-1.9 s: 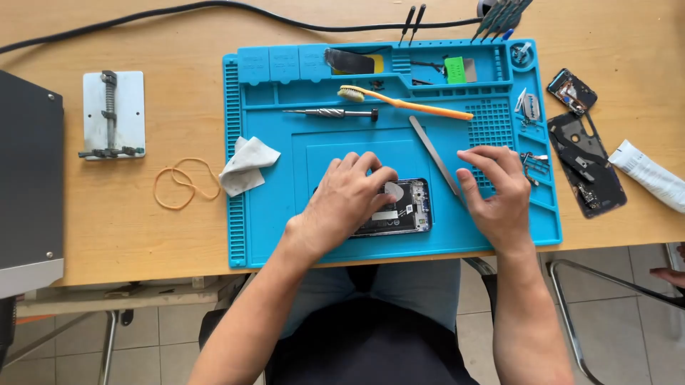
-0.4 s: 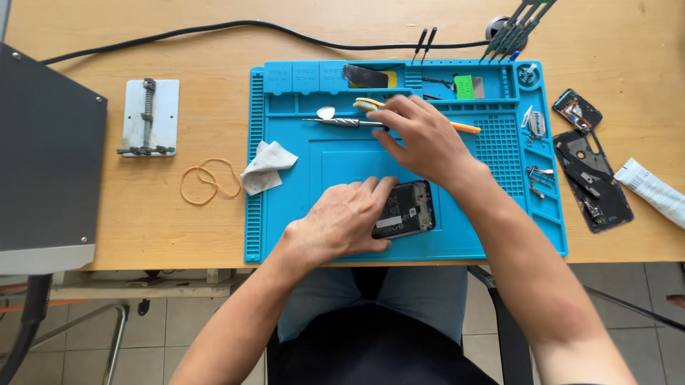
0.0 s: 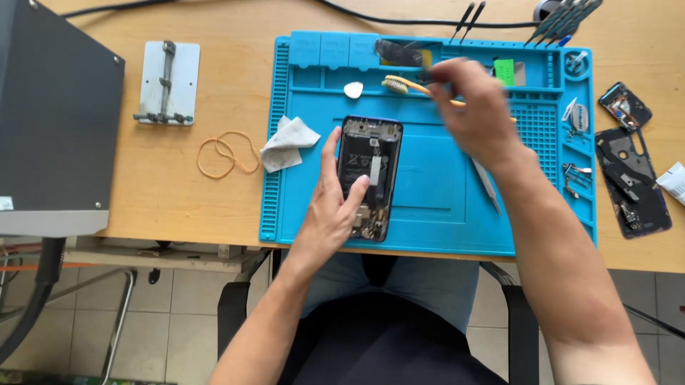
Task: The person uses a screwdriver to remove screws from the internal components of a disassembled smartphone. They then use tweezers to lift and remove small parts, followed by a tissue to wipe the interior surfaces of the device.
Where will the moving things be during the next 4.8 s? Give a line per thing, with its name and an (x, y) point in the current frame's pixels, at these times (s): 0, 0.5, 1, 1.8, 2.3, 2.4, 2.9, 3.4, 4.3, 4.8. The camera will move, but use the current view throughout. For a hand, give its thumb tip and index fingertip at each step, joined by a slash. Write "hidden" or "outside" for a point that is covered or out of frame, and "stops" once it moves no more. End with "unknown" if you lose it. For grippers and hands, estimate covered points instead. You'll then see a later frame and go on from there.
precision screwdriver: (441, 73) (445, 146) (427, 145) (421, 157) (416, 162) (419, 152) (427, 133) (441, 132) (423, 172) (393, 168)
left hand: (365, 175)/(339, 128) (369, 179)/(373, 153) (368, 179)/(371, 157) (391, 202)/(373, 148) (368, 179)/(370, 159) (365, 178)/(370, 160) (363, 174)/(369, 159) (364, 173)/(370, 158) (356, 179)/(372, 160) (309, 164)/(325, 139)
right hand: (431, 89)/(429, 73) (418, 158)/(426, 145) (401, 156)/(408, 145) (395, 168)/(403, 156) (390, 172)/(392, 165) (393, 164)/(394, 157) (398, 149)/(400, 141) (403, 143)/(409, 139) (392, 182)/(396, 177) (366, 177)/(371, 171)

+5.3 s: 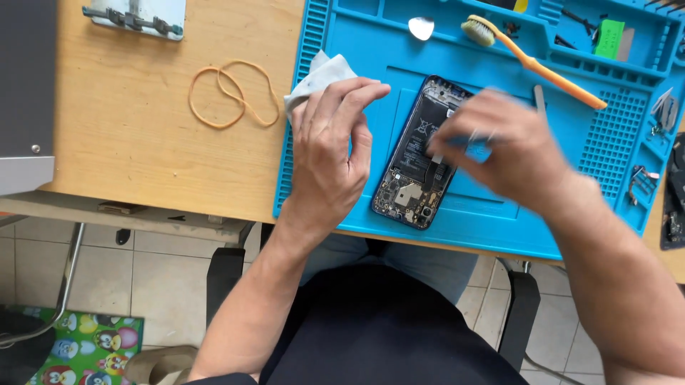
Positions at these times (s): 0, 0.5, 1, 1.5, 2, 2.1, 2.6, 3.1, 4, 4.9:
precision screwdriver: (469, 138) (465, 115) (470, 99) (446, 129) (437, 156) (442, 144) (436, 156) (442, 156) (454, 158) (489, 106)
left hand: (360, 116)/(388, 89) (364, 116)/(389, 93) (364, 114)/(389, 92) (367, 113)/(389, 91) (371, 117)/(391, 96) stops
right hand: (427, 150)/(437, 145) (427, 127)/(435, 119) (427, 114)/(436, 102) (413, 138)/(420, 133) (401, 161)/(412, 155) (409, 156)/(417, 149) (399, 164)/(408, 156) (404, 165)/(413, 157) (416, 169)/(424, 161) (438, 126)/(447, 111)

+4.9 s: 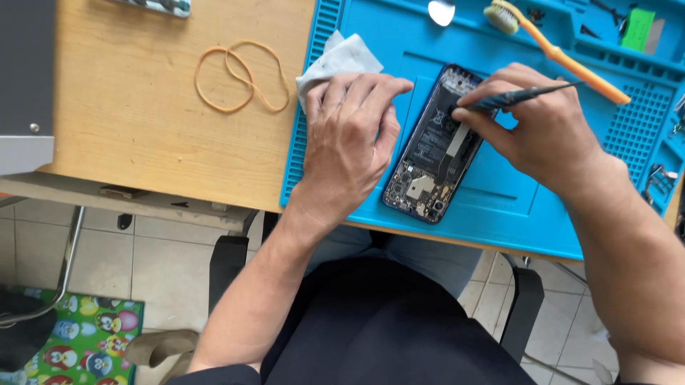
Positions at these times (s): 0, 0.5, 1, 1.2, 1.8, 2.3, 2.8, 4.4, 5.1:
opened smartphone: (440, 144) (440, 144) (440, 144) (440, 144) (440, 144) (453, 143) (454, 140) (457, 143) (464, 147)
precision screwdriver: (512, 97) (508, 79) (489, 89) (475, 106) (457, 144) (554, 112) (528, 107) (495, 177) hidden
left hand: (392, 108)/(411, 86) (394, 106)/(414, 88) (393, 105)/(413, 86) (393, 106)/(412, 88) (393, 106)/(412, 88) (433, 150)/(460, 129) (431, 149)/(459, 126) (418, 140)/(457, 125) (423, 148)/(443, 122)
right hand: (456, 117)/(467, 101) (455, 100)/(466, 85) (440, 106)/(448, 92) (432, 119)/(442, 107) (416, 152)/(426, 144) (493, 122)/(504, 107) (479, 116)/(493, 110) (454, 175)/(465, 172) outside/(674, 166)

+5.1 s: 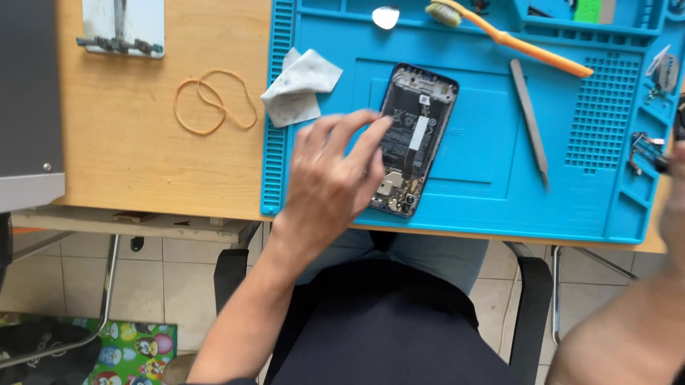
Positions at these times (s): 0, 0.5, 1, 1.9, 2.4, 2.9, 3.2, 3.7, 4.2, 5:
opened smartphone: (411, 140) (418, 143) (415, 170) (449, 189) (453, 192) (444, 189) stops
black flex ribbon cable: hidden outside outside outside (585, 169) (455, 167) (463, 168) stops
left hand: (376, 146)/(389, 120) (424, 220)/(405, 176) (370, 216)/(416, 160) (418, 203)/(444, 149) (405, 168)/(420, 129) (382, 161)/(411, 145) (388, 170)/(417, 166) (387, 170)/(418, 168) (395, 175)/(421, 177) (400, 178)/(424, 180)

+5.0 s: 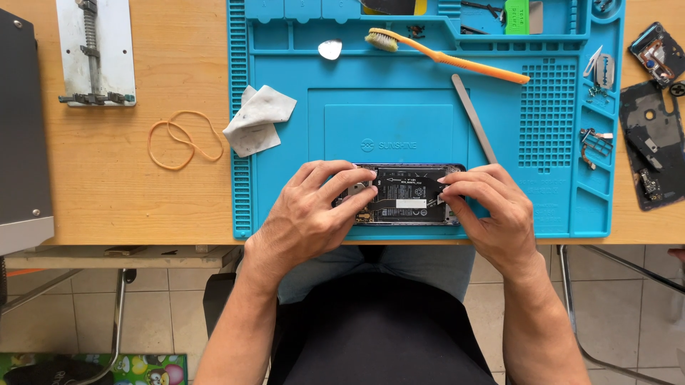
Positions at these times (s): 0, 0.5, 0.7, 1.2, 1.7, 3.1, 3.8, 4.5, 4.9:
black flex ribbon cable: (410, 178) (409, 176) (410, 177) (409, 177) (409, 177) (414, 179) (399, 175) (390, 173) (399, 176)
left hand: (352, 191)/(374, 190) (349, 190)/(371, 188) (340, 191)/(372, 186) (341, 203)/(372, 185) (347, 204)/(373, 183) (317, 186)/(343, 179) (299, 214)/(340, 200) (307, 210)/(334, 201) (316, 214)/(346, 202)
right hand: (443, 188)/(441, 192) (443, 188)/(441, 191) (443, 188)/(441, 189) (441, 189)/(440, 189) (441, 190)/(442, 190) outside/(503, 377) (384, 189)/(376, 180) (370, 183)/(370, 175) (372, 183)/(366, 174)

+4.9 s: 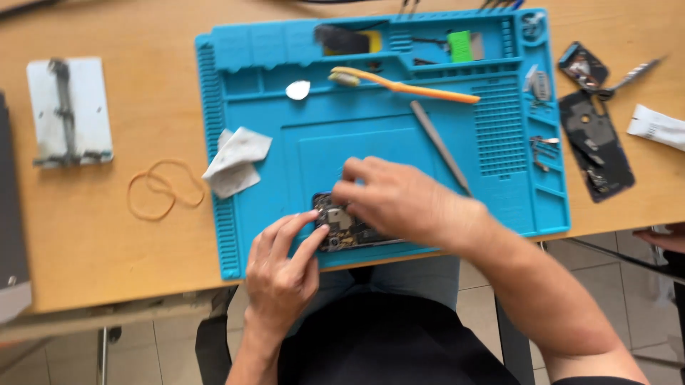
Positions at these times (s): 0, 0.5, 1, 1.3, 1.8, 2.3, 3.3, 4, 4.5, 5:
tiny dark phone component: hidden (540, 140) (546, 121) (428, 242) (375, 280) (360, 266) (336, 240) hidden hidden hidden
left hand: (299, 243)/(326, 228) (300, 234)/(314, 225) (301, 239)/(314, 225) (341, 271)/(343, 254) (368, 294)/(369, 279) (358, 275)/(360, 267) (331, 250)/(333, 231) (322, 255)/(338, 233) (319, 252)/(339, 232) (316, 250)/(339, 231)
right hand: (349, 207)/(342, 199) (565, 150)/(565, 142) (546, 126)/(547, 116) (447, 246)/(444, 234) (388, 274)/(389, 267) (385, 266)/(389, 246) (357, 254)/(345, 245) stops

